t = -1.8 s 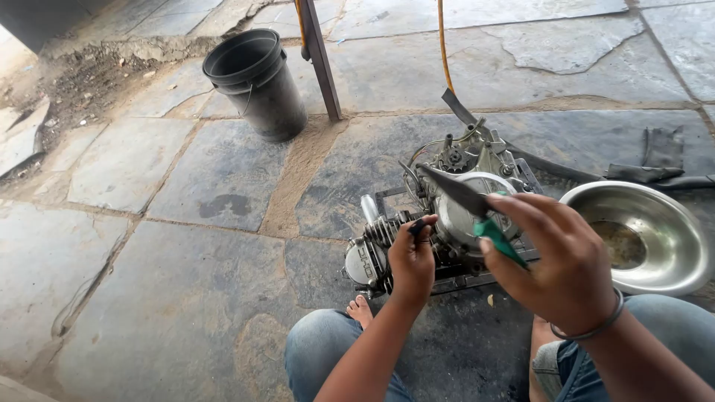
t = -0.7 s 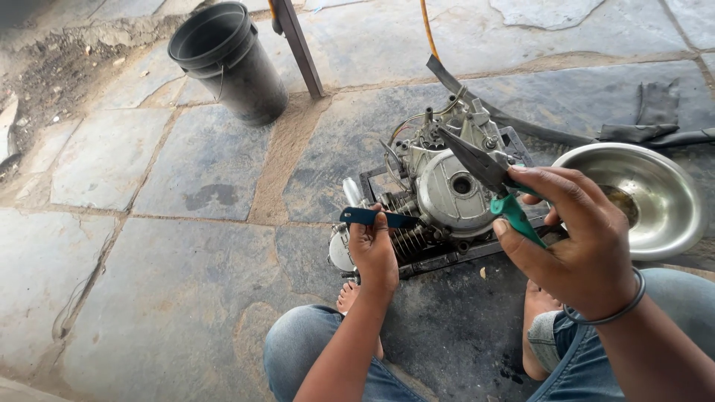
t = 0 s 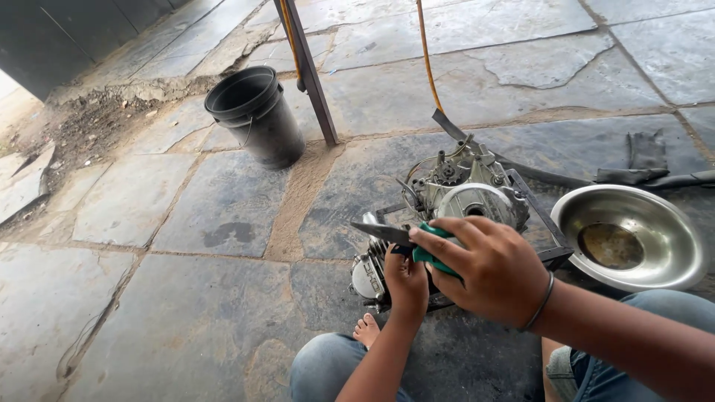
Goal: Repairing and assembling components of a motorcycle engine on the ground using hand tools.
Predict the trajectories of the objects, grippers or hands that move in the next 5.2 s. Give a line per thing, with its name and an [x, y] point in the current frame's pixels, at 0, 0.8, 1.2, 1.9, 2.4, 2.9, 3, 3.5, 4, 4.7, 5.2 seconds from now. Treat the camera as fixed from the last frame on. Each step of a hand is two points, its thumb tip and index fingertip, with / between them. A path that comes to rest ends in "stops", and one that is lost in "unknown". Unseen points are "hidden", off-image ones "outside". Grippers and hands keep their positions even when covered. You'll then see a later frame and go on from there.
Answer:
green-handled long-nose pliers: [413, 240] [491, 233] [503, 229] [515, 225] [434, 224] [396, 245] [391, 240] [431, 237] [395, 244] [386, 242] [377, 228]
left hand: [417, 251]/[415, 239] [416, 244]/[414, 236] [421, 245]/[420, 238] [404, 247]/[404, 242] [425, 247]/[422, 244] [421, 252]/[416, 251] [424, 253]/[419, 251] [408, 237]/[404, 236] [412, 247]/[407, 238] [413, 249]/[409, 236] [414, 242]/[407, 248]
right hand: [431, 270]/[415, 232] [490, 261]/[504, 221] [501, 261]/[513, 223] [513, 257]/[526, 219] [445, 253]/[450, 217] [416, 263]/[394, 229] [411, 260]/[390, 225] [454, 274]/[444, 226] [421, 272]/[402, 235] [412, 271]/[385, 231] [403, 256]/[385, 218]

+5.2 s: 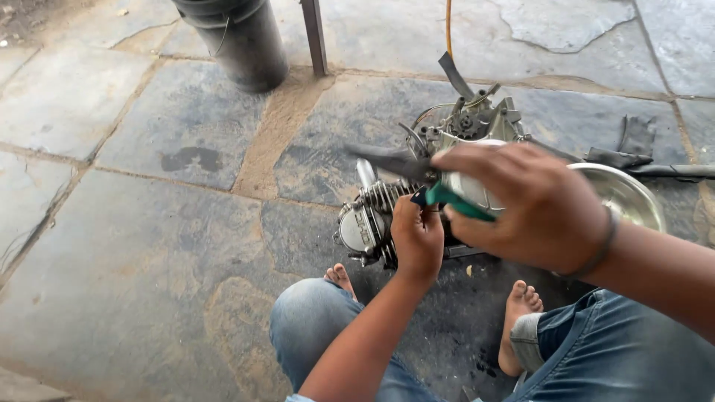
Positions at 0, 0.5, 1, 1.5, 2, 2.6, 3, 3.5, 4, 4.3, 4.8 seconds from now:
green-handled long-nose pliers: [427, 176] [453, 161] [470, 173] [549, 147] [483, 210] [623, 188] [601, 246] [588, 252] [585, 254] [581, 255] [579, 255]
flat dark blue metal blade: [419, 199] [431, 192] [441, 195] [441, 199] [424, 192] [403, 184] [411, 188] [405, 198] [425, 205] [422, 208] [419, 209]
left hand: [433, 203]/[425, 208] [442, 199]/[432, 203] [446, 199]/[439, 200] [446, 202]/[439, 201] [445, 203]/[437, 205] [418, 191]/[415, 186] [427, 192]/[420, 186] [424, 195]/[416, 188] [446, 202]/[437, 201] [436, 196]/[429, 219] [443, 201]/[433, 197]
right hand: [451, 214]/[441, 165] [475, 200]/[462, 146] [484, 215]/[473, 160] [531, 198]/[555, 165] [502, 245]/[509, 193] [584, 220]/[615, 197] [574, 270]/[592, 243] [566, 280]/[579, 248] [565, 283]/[580, 252] [561, 283]/[576, 248] [561, 282]/[575, 250]

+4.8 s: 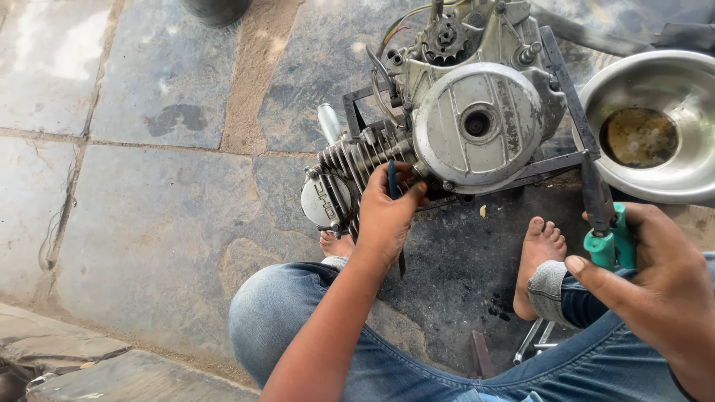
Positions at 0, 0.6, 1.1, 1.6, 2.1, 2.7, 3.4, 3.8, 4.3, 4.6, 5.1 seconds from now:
green-handled long-nose pliers: [601, 226] [590, 225] [567, 207] [503, 238] [465, 249] [459, 216] [459, 210] [459, 212] [456, 217] stops
flat dark blue metal blade: [393, 188] [389, 184] [408, 185] [423, 173] [391, 174] [383, 173] [437, 221] [436, 224] [430, 222] [428, 221] [426, 228]
left hand: [420, 177]/[412, 168] [416, 176]/[413, 172] [423, 180]/[414, 169] [412, 195]/[410, 185] [400, 179]/[385, 171] [387, 183]/[371, 166] [446, 215]/[459, 223] [443, 214]/[456, 223] [441, 211]/[452, 217] [437, 216]/[450, 218] [433, 217]/[447, 230]
right hand: [574, 263]/[597, 218] [568, 264]/[595, 222] [553, 247]/[570, 205] [517, 268]/[492, 251] [473, 271]/[459, 267] [468, 233]/[464, 230] [463, 229]/[463, 232] [460, 229]/[458, 233] [445, 221]/[453, 222] [450, 228]/[451, 231] [452, 236]/[443, 222]

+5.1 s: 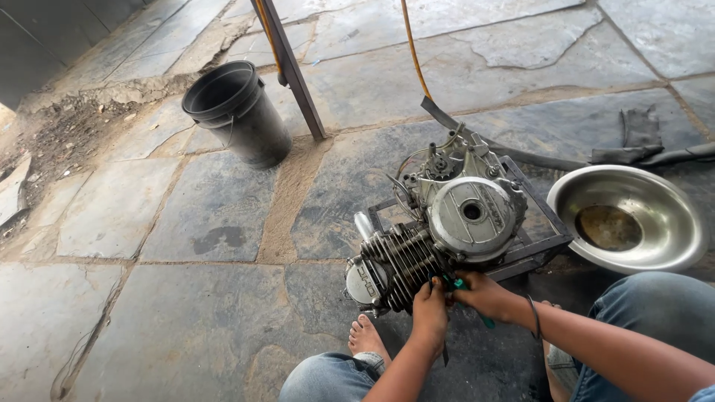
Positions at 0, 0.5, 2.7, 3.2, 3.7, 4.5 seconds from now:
green-handled long-nose pliers: [456, 284] [456, 281] [467, 348] [470, 347] [478, 352] [490, 358]
flat dark blue metal blade: [431, 289] [430, 288] hidden hidden hidden [392, 232]
right hand: [454, 295]/[446, 285] [448, 294]/[448, 285] [498, 358]/[496, 347] [499, 354]/[498, 346] [518, 363]/[519, 354] [521, 362]/[524, 361]

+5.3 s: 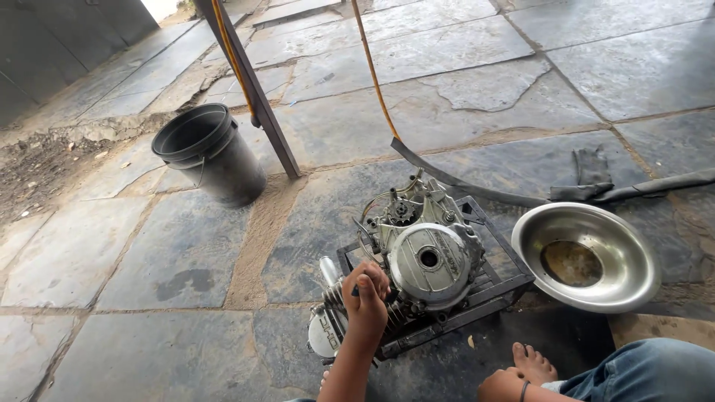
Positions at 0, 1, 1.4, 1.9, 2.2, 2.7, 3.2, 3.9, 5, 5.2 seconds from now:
green-handled long-nose pliers: hidden [415, 271] [428, 274] [423, 281] [421, 283] [438, 267] [420, 261] [451, 256] [432, 283] [415, 280]
flat dark blue metal blade: [356, 290] [397, 286] [401, 283] [398, 288] [400, 281] [404, 269] [407, 272] [383, 268] [384, 286] [381, 282]
left hand: [362, 279]/[378, 288] [415, 273]/[419, 279] [418, 272]/[421, 278] [421, 262]/[415, 284] [424, 267]/[416, 287] [422, 262]/[427, 253] [424, 264]/[426, 261] [405, 254]/[401, 272] [414, 262]/[414, 274] [410, 263]/[405, 283]

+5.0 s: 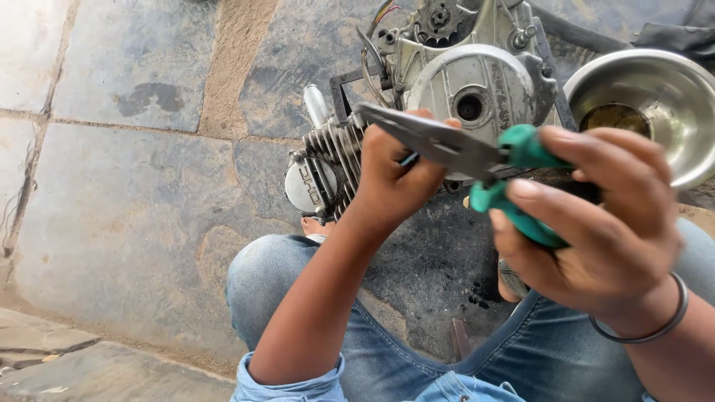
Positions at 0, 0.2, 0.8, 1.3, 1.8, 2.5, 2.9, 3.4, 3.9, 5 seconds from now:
green-handled long-nose pliers: [494, 165] [462, 157] [505, 165] [507, 193] [488, 182] [502, 158] [505, 159] [503, 157] [496, 163] [467, 183]
flat dark blue metal blade: [408, 160] [401, 154] [402, 159] [409, 170] [417, 180] [378, 177] [360, 175] [360, 178] [355, 180] [401, 190]
left hand: [464, 128]/[456, 146] [452, 128]/[436, 158] [453, 144]/[455, 143] [472, 143]/[446, 170] [476, 151]/[446, 174] [408, 143]/[401, 172] [393, 145]/[388, 175] [395, 144]/[390, 174] [382, 147]/[380, 176] [441, 171]/[431, 186]
right hand: [492, 219]/[521, 191] [480, 208]/[483, 172] [512, 216]/[533, 177] [501, 239]/[522, 206] [503, 224]/[501, 189] [522, 210]/[519, 172] [524, 214]/[523, 178] [525, 212]/[522, 175] [523, 216]/[516, 181] [486, 237]/[478, 205]

